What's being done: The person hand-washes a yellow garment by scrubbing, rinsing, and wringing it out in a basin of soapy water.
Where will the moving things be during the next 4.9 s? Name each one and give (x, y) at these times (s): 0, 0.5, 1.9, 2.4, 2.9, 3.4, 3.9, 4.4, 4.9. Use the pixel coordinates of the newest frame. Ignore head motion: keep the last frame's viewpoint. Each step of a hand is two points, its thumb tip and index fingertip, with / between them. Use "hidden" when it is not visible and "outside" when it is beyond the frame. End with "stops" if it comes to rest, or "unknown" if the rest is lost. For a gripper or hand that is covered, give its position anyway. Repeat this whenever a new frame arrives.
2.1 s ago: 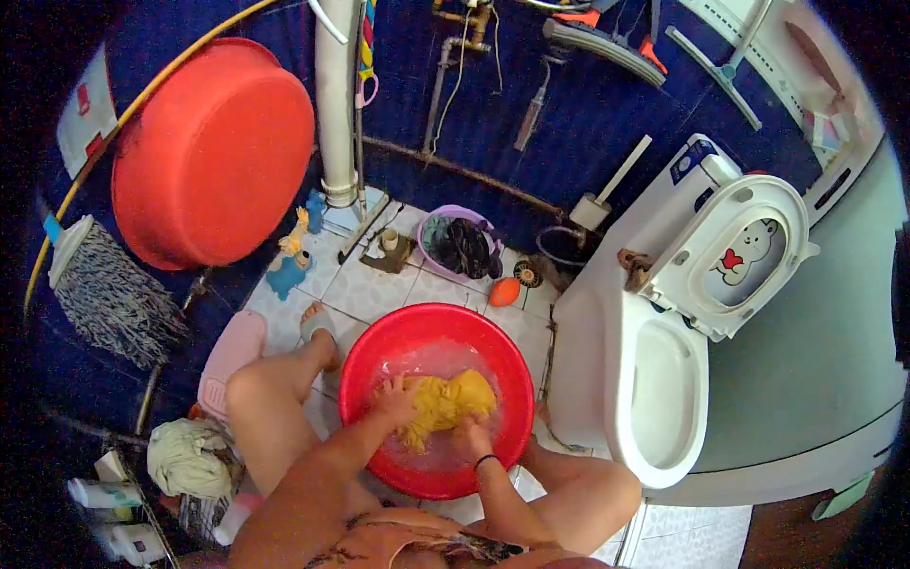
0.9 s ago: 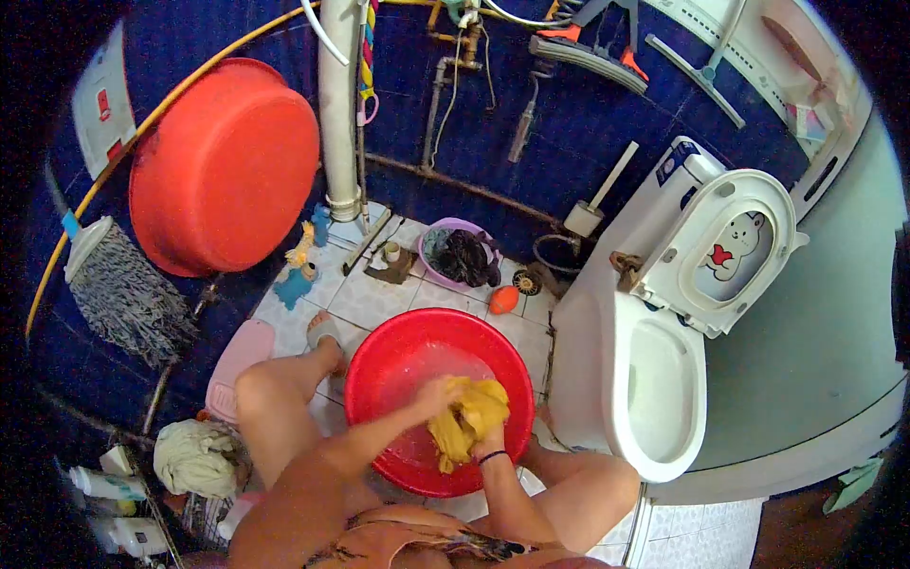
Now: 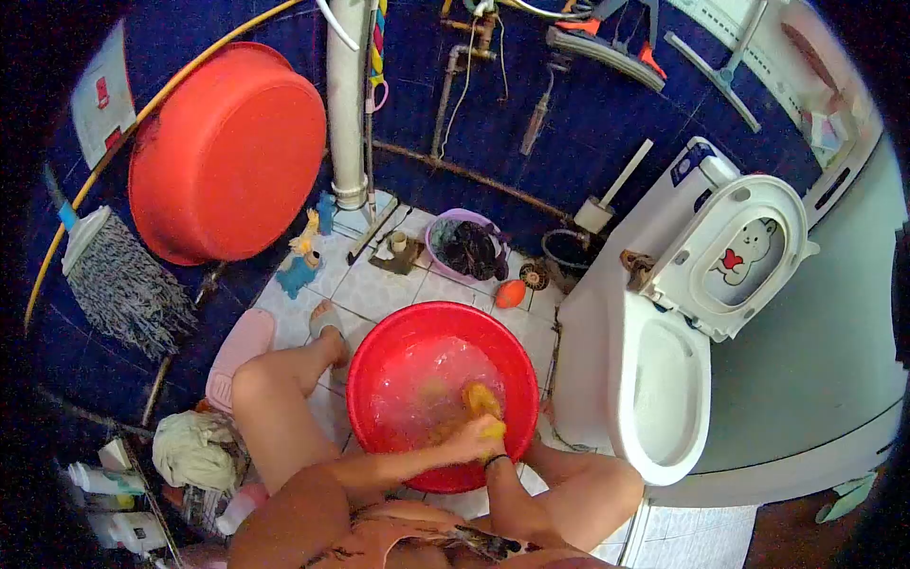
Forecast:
yellow garment: (479, 410) (484, 421) (466, 420) (451, 405) (470, 415) (459, 414) (453, 408) (468, 409) (452, 413)
left hand: (499, 443)/(499, 429) (484, 413)/(478, 407) (470, 398)/(461, 390) (421, 398)/(421, 371) (498, 445)/(484, 438) (453, 394)/(444, 385) (417, 418)/(426, 394) (513, 463)/(509, 448) (427, 396)/(417, 391)
right hand: (485, 416)/(465, 420) (496, 399)/(476, 389) (486, 402)/(466, 395) (472, 419)/(486, 410) (476, 414)/(453, 418) (484, 403)/(468, 396) (465, 424)/(476, 416) (479, 415)/(459, 418) (476, 409)/(471, 400)

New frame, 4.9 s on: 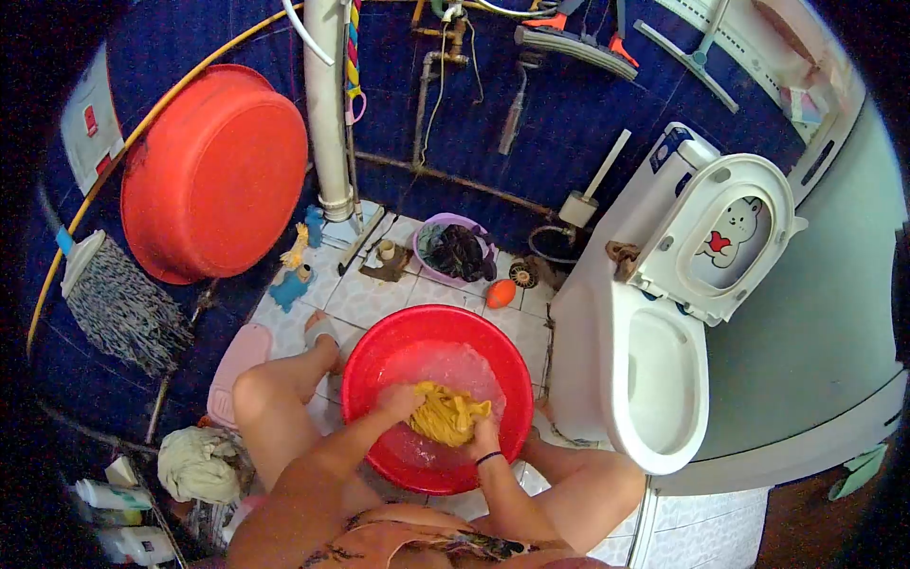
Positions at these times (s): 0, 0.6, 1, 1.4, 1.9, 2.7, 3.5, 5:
left hand: (421, 399)/(412, 395) (429, 426)/(432, 415) (493, 467)/(501, 447) (432, 408)/(436, 393) (423, 416)/(423, 399) (445, 408)/(444, 402) (467, 430)/(468, 416) (416, 404)/(420, 392)
right hand: (469, 408)/(464, 400) (464, 411)/(468, 413) (481, 414)/(460, 415) (473, 408)/(461, 400) (455, 426)/(461, 423) (476, 406)/(464, 398) (468, 416)/(456, 419) (437, 422)/(443, 416)

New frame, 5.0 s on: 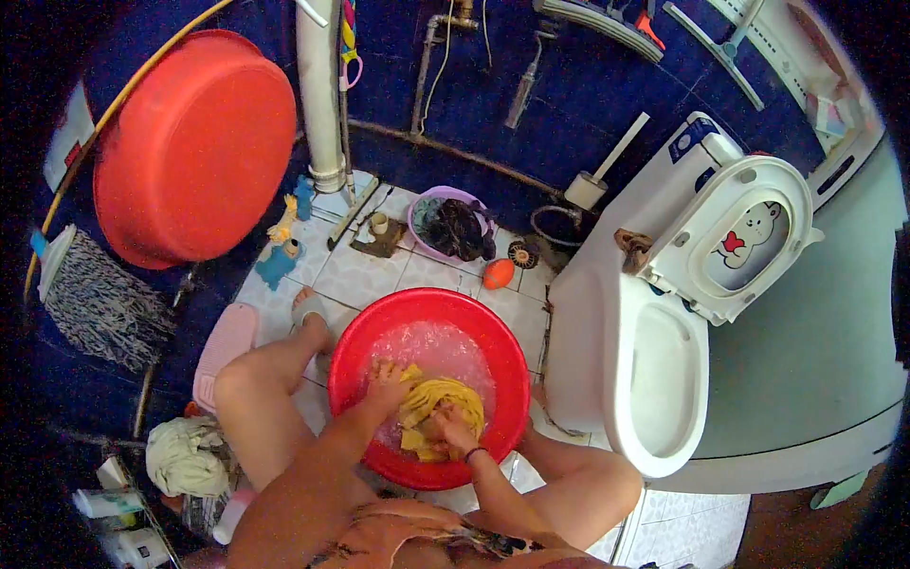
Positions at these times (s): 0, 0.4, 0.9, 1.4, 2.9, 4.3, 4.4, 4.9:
yellow garment: (441, 408) (462, 415) (453, 409) (433, 389) (443, 398) (445, 385) (449, 386) (461, 417)
left hand: (407, 391)/(412, 379) (472, 424)/(476, 406) (426, 388)/(426, 379) (414, 399)/(425, 380) (408, 379)/(408, 362) (418, 390)/(420, 367) (425, 390)/(424, 375) (503, 460)/(496, 445)
right hand: (430, 415)/(436, 407) (474, 403)/(453, 403) (487, 397)/(471, 388) (455, 412)/(474, 397) (439, 406)/(440, 393) (454, 402)/(466, 396) (466, 396)/(466, 404) (490, 407)/(469, 398)

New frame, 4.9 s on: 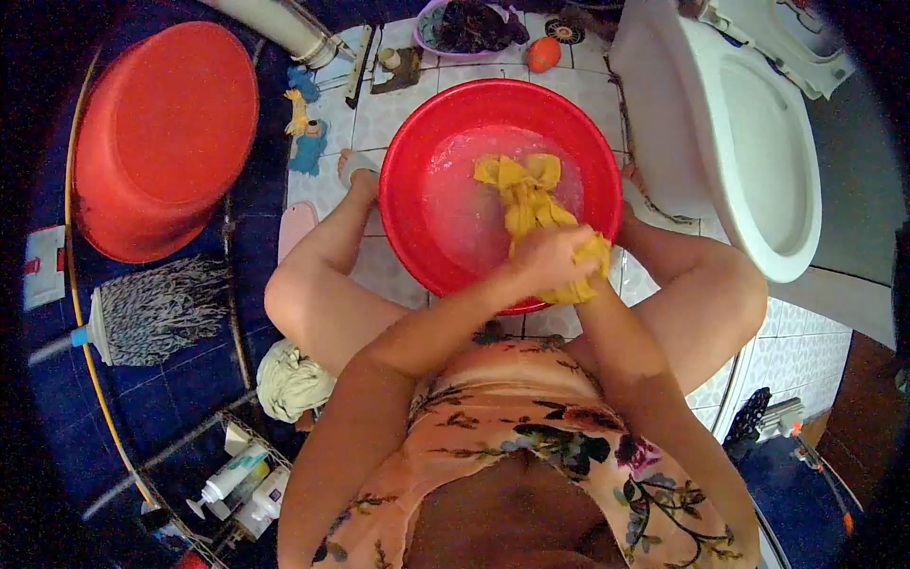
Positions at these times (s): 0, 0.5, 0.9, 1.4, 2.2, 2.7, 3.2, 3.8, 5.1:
yellow garment: (536, 216) (504, 196) (529, 192) (565, 209) (522, 197) (543, 209) (505, 200) (517, 198) (486, 208)
left hand: (596, 262)/(585, 243) (466, 178)/(455, 159) (484, 205)/(483, 180) (593, 269)/(590, 259) (468, 204)/(467, 177) (596, 271)/(597, 258) (465, 194)/(457, 179) (475, 203)/(481, 189) (446, 160)/(485, 160)
right hand: (570, 198)/(541, 191) (545, 196)/(546, 185) (513, 221)/(512, 219) (559, 193)/(540, 185) (542, 198)/(554, 194) (549, 193)/(525, 194) (534, 200)/(539, 185) (510, 236)/(528, 193) (528, 185)/(506, 174)

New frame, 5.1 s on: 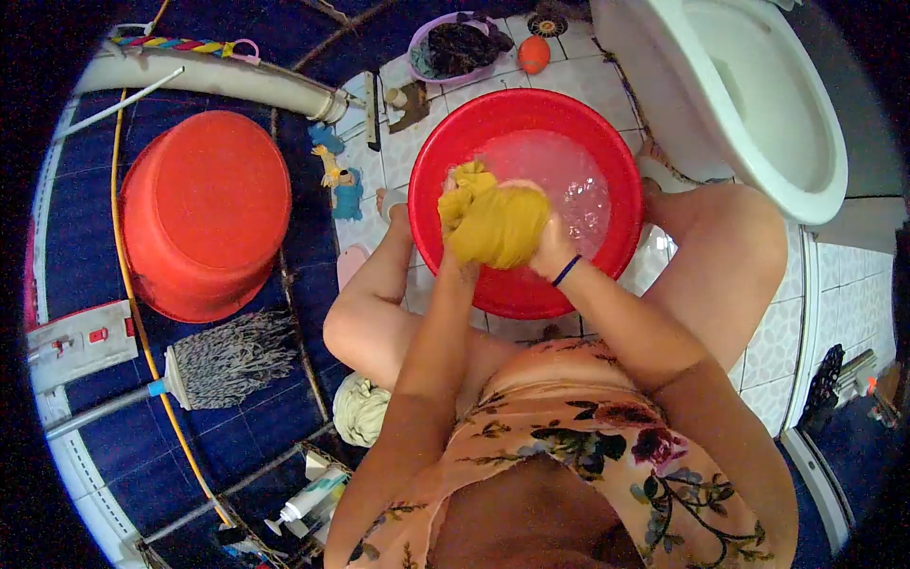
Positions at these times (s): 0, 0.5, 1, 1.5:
yellow garment: (495, 220) (531, 228) (525, 241) (505, 206)
left hand: (448, 186)/(485, 176) (543, 258)/(530, 241) (555, 318)/(550, 312) (528, 250)/(514, 231)
right hand: (526, 190)/(504, 185) (535, 174)/(503, 185) (506, 184)/(483, 200) (486, 171)/(470, 188)

